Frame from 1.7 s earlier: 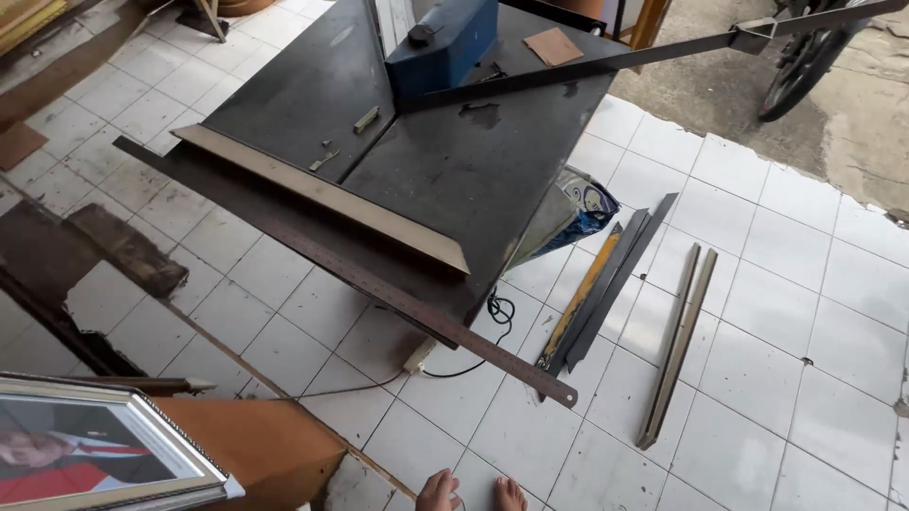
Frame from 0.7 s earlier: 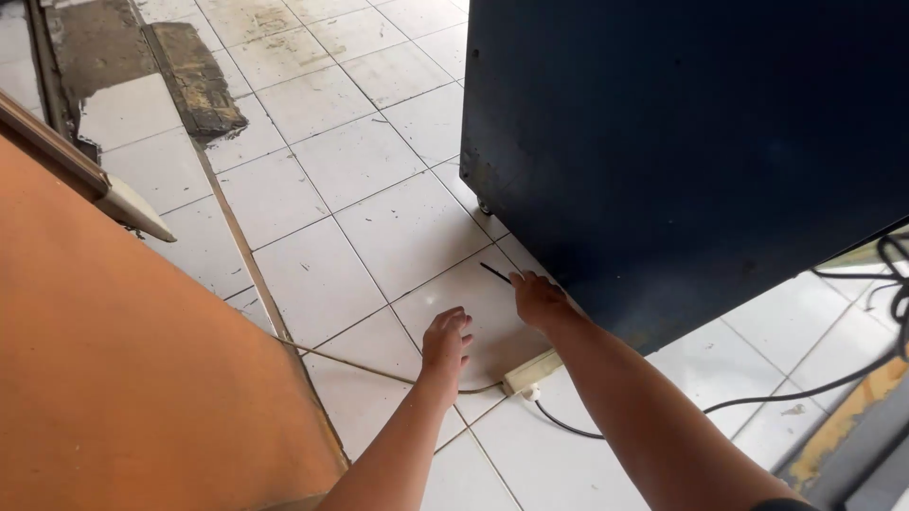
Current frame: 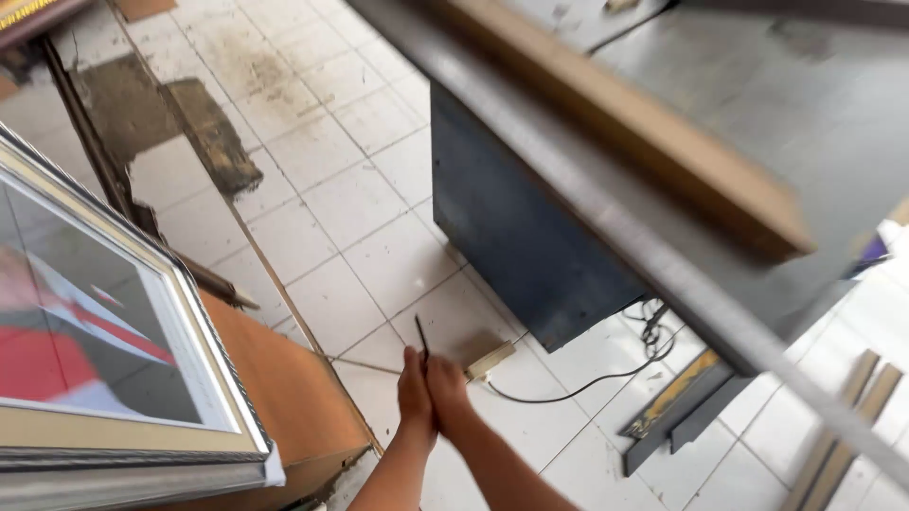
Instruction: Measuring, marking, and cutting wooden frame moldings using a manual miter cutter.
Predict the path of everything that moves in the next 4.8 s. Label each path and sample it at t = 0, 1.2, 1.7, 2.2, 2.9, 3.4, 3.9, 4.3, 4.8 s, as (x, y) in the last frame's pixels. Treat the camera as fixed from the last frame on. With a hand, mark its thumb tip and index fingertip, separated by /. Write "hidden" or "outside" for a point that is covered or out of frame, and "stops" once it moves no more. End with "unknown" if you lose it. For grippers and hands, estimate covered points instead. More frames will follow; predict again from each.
black pen: (423, 341) (709, 138) (704, 168) (700, 194) stops
mitered wooden frame molding: (632, 121) (560, 37) outside outside outside outside stops
dark sliding table of the miter cutter: (696, 64) (696, 64) (696, 64) (696, 64) (696, 64) (696, 64) (696, 64) (655, 62) (657, 63)
left hand: (411, 349)/(438, 362) (570, 135)/(629, 81) outside (601, 43)/(589, 9) outside outside outside stops
right hand: (427, 359)/(426, 351) (716, 154)/(732, 127) (682, 37)/(710, 50) outside/(644, 24) (731, 53)/(779, 65) (711, 71)/(775, 92) (706, 71)/(778, 87) (701, 78)/(775, 93) (701, 89)/(772, 99)

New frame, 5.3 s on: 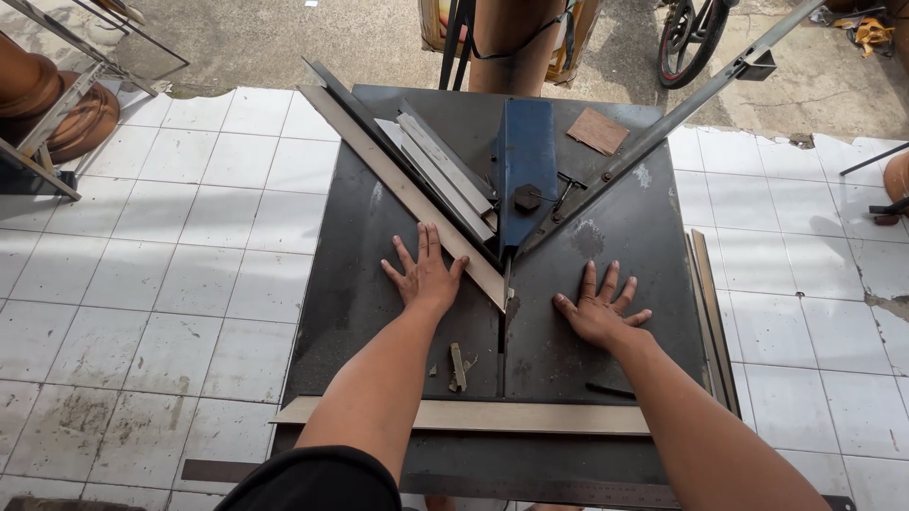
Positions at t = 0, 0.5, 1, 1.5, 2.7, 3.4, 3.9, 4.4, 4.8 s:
mitered wooden frame molding: (406, 196) (403, 215) (398, 242) (389, 256) (400, 235) stops
dark sliding table of the miter cutter: (506, 273) (507, 296) (504, 323) (505, 321) stops
left hand: (462, 258)/(430, 225) (464, 284)/(430, 249) (452, 325)/(454, 277) (435, 308)/(443, 306) (459, 302)/(419, 265) stops
right hand: (558, 294)/(591, 264) (559, 320)/(593, 289) (547, 365)/(547, 330) (556, 383)/(562, 381) (562, 342)/(595, 309) stops

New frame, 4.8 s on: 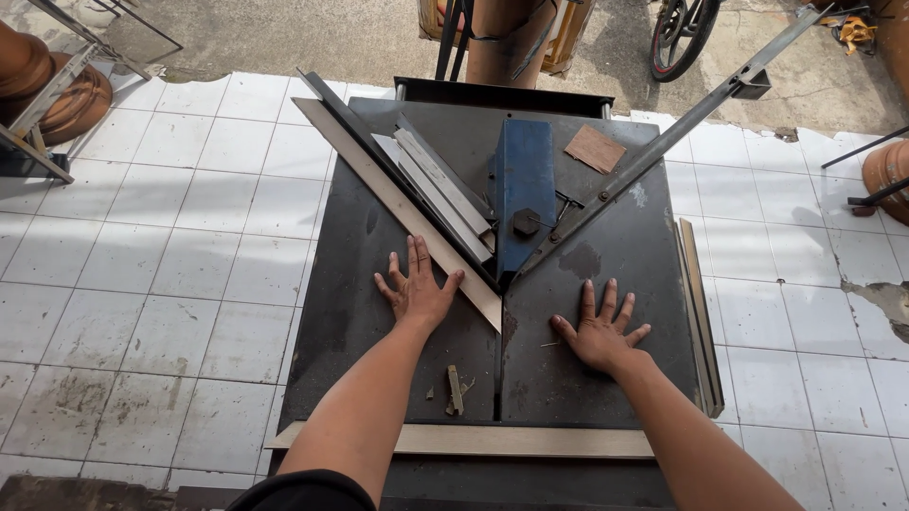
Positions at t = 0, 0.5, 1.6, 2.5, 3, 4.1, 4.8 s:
mitered wooden frame molding: (402, 210) (404, 187) (401, 211) (402, 210) (408, 158) (399, 229) (391, 247)
dark sliding table of the miter cutter: (503, 288) (502, 263) (503, 290) (502, 286) (504, 235) (500, 294) (500, 294)
left hand: (458, 274)/(418, 238) (458, 249)/(422, 214) (459, 276)/(420, 238) (460, 276)/(420, 240) (461, 218)/(427, 189) (449, 312)/(464, 272) (576, 188)/(580, 180)
right hand: (554, 315)/(588, 283) (554, 293)/(587, 260) (555, 319)/(589, 283) (555, 321)/(589, 285) (553, 262)/(585, 229) (543, 330)/(553, 316) (726, 154)/(689, 125)

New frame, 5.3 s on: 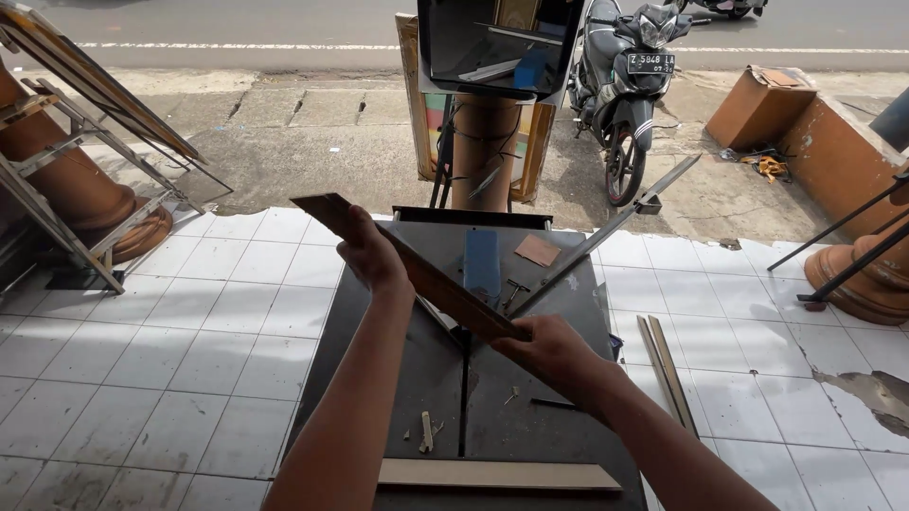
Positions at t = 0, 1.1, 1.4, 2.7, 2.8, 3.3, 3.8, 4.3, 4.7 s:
black pen: (557, 405) (557, 405) (557, 405) (557, 405) (557, 405) (550, 380) (503, 397) (539, 387) (550, 386)
mitered wooden frame molding: (419, 273) (442, 441) (431, 428) (436, 413) (435, 413) (434, 415) (424, 409) (446, 390) (445, 382)
long steel ruler: hidden (499, 480) (582, 422) (511, 417) (514, 419) (518, 424) (512, 421) (531, 407) (531, 400)
left hand: (356, 203)/(359, 233) (304, 434)/(318, 450) (312, 415)/(306, 431) (304, 375)/(322, 377) (306, 378)/(323, 381) (290, 384)/(322, 383) (292, 369)/(327, 367) (318, 363)/(349, 349) (319, 356)/(361, 339)
right hand: (493, 332)/(499, 349) (482, 499)/(486, 494) (550, 433)/(588, 434) (519, 425)/(511, 402) (518, 427)/(511, 403) (561, 394)/(567, 397) (474, 409)/(491, 427) (512, 404)/(525, 418) (523, 404)/(525, 412)

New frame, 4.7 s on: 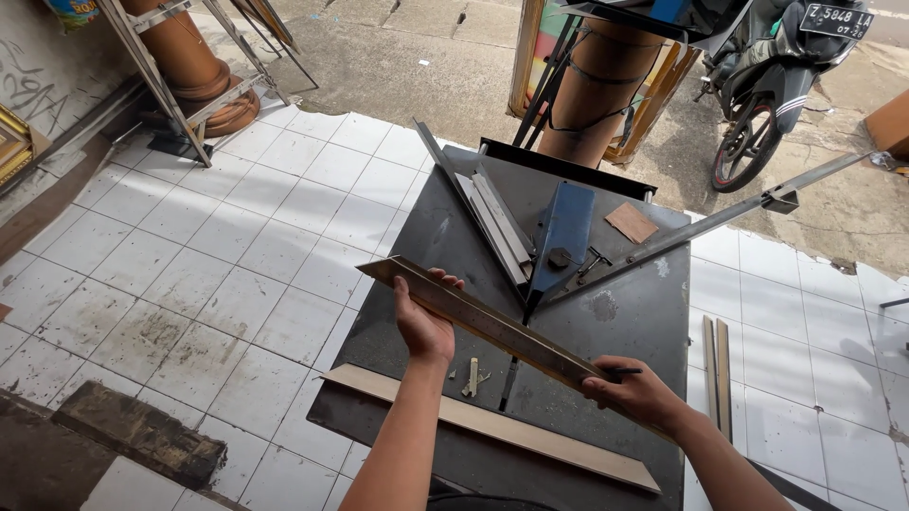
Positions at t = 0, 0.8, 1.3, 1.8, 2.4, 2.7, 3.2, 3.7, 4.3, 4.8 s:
black pen: (621, 372) (622, 371) (608, 365) (602, 355) (603, 348) stops
mitered wooden frame molding: (511, 338) (511, 339) (502, 337) (502, 331) (502, 324) stops
long steel ruler: (596, 380) (596, 381) (584, 375) (582, 370) (582, 363) stops
left hand: (394, 279)/(437, 272) (388, 285)/(429, 275) (379, 282)/(425, 277) (379, 277)/(421, 273) (383, 268)/(427, 263) stops
right hand: (584, 381)/(583, 389) (582, 379)/(597, 391) (574, 375)/(590, 387) (574, 370)/(585, 380) (577, 365)/(585, 373) stops

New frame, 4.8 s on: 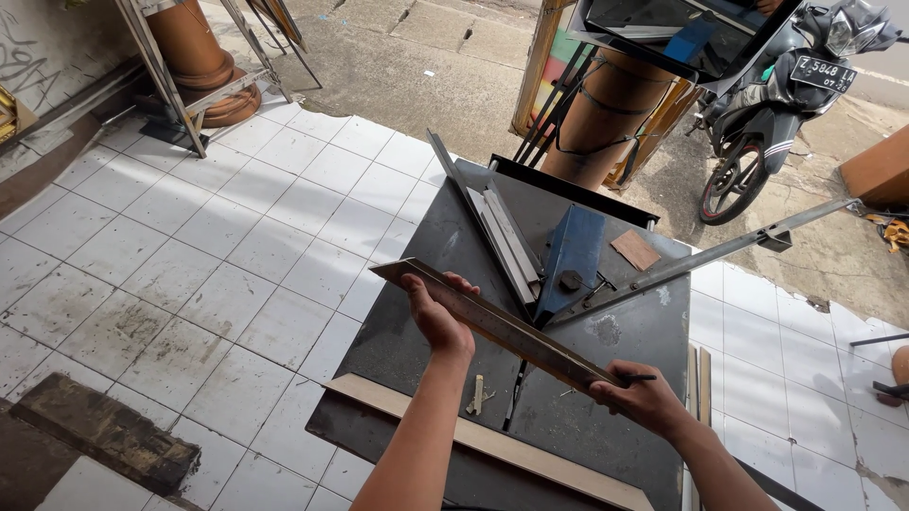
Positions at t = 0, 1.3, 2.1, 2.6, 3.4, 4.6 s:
black pen: (635, 378) (628, 371) (650, 370) (649, 366) (601, 341) (630, 321)
mitered wooden frame molding: (520, 341) (511, 338) (490, 337) (488, 328) (452, 273) (454, 291)
long steel ruler: (602, 387) (603, 385) (604, 378) (606, 376) (551, 336) (554, 355)
left hand: (404, 279)/(449, 278) (392, 278)/(433, 275) (323, 273)/(347, 269) (330, 261)/(351, 257) (556, 335)/(524, 319) (538, 339)/(513, 323)
right hand: (591, 388)/(599, 394) (586, 384)/(598, 392) (609, 388)/(612, 388) (605, 379)/(613, 384) (564, 349)/(563, 353) (591, 334)/(590, 334)

